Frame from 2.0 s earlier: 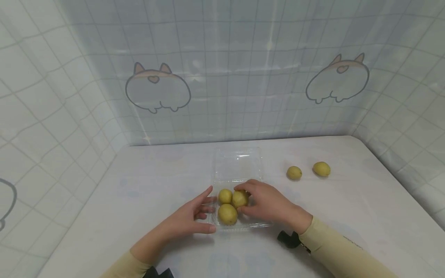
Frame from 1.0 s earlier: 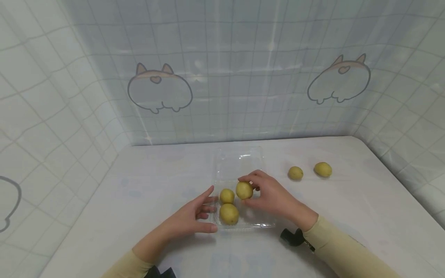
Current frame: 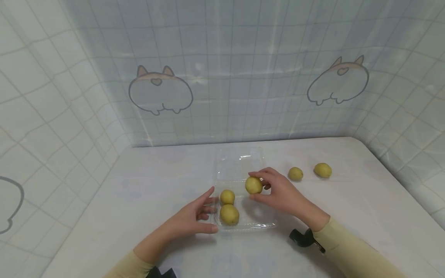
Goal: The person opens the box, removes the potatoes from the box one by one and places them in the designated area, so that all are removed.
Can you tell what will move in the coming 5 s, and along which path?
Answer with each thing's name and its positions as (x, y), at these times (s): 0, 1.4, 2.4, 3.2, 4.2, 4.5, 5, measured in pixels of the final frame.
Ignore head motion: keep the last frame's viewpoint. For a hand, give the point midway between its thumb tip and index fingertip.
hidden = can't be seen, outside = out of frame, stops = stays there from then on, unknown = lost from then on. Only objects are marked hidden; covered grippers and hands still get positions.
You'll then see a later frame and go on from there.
round yellow potato: (254, 185) (284, 186) (288, 200) stops
right hand: (244, 188) (276, 188) (281, 201) (280, 200) (281, 199) (282, 197) (284, 190)

